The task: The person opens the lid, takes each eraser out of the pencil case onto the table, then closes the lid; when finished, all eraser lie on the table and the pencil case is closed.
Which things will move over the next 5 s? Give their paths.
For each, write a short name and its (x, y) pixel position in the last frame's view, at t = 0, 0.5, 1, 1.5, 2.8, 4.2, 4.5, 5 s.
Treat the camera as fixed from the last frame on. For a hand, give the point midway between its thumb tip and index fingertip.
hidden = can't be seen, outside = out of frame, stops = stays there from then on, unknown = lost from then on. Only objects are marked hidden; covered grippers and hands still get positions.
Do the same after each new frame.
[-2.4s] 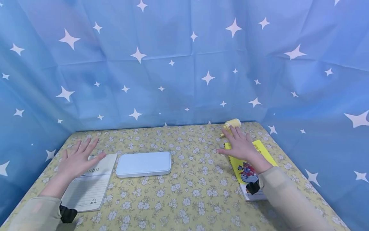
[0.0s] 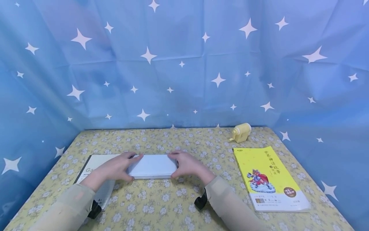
pale blue pencil case: (152, 166) (152, 166) (150, 166) (151, 162) (152, 158) stops
left hand: (143, 167) (143, 167) (135, 152) (123, 139) (137, 160) stops
right hand: (174, 165) (174, 164) (173, 159) (176, 143) (181, 147) (165, 158) (164, 162) (165, 164)

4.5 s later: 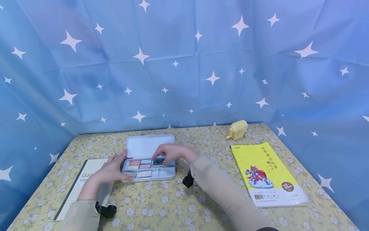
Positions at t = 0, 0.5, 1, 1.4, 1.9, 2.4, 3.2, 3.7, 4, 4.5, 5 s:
small patterned green eraser: (158, 166) (158, 166) (159, 166) (159, 166) (159, 163) (163, 156) (177, 150) (185, 150) (187, 150) (189, 152) (188, 153)
right hand: (162, 163) (163, 166) (163, 166) (163, 166) (164, 162) (167, 156) (182, 151) (189, 151) (191, 152) stops

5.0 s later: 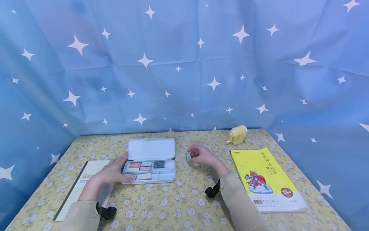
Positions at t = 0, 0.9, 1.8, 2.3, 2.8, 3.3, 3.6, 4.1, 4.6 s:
right hand: (193, 157) (192, 158) (184, 152) (170, 159) (164, 163) stops

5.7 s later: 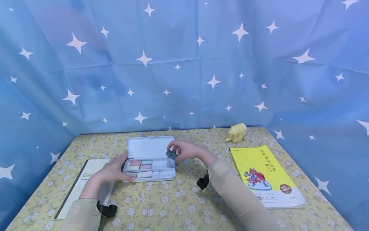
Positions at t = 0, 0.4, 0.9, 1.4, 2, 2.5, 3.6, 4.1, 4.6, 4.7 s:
dark gray eraser: (171, 155) (182, 150) (192, 147) (197, 148) (198, 152) stops
right hand: (175, 155) (184, 152) (195, 148) (200, 149) (201, 153) (199, 155) (183, 146) (159, 153) (150, 161) (150, 161)

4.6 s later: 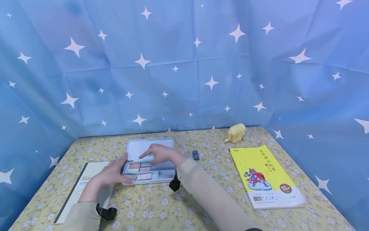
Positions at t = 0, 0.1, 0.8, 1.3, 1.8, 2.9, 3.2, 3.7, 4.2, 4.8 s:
light blue eraser: (146, 164) (146, 164) (146, 165) (147, 164) (148, 165) (163, 158) (167, 154) (182, 151) (197, 149) (204, 150)
right hand: (150, 163) (150, 163) (150, 167) (152, 167) (152, 167) (166, 159) (171, 156) (186, 152) (201, 150) (208, 151)

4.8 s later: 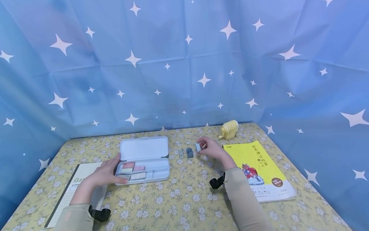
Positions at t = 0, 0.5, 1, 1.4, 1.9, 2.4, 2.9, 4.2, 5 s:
right hand: (201, 149) (201, 152) (201, 153) (201, 152) (190, 146) (164, 150) (147, 162) (143, 169) (141, 168)

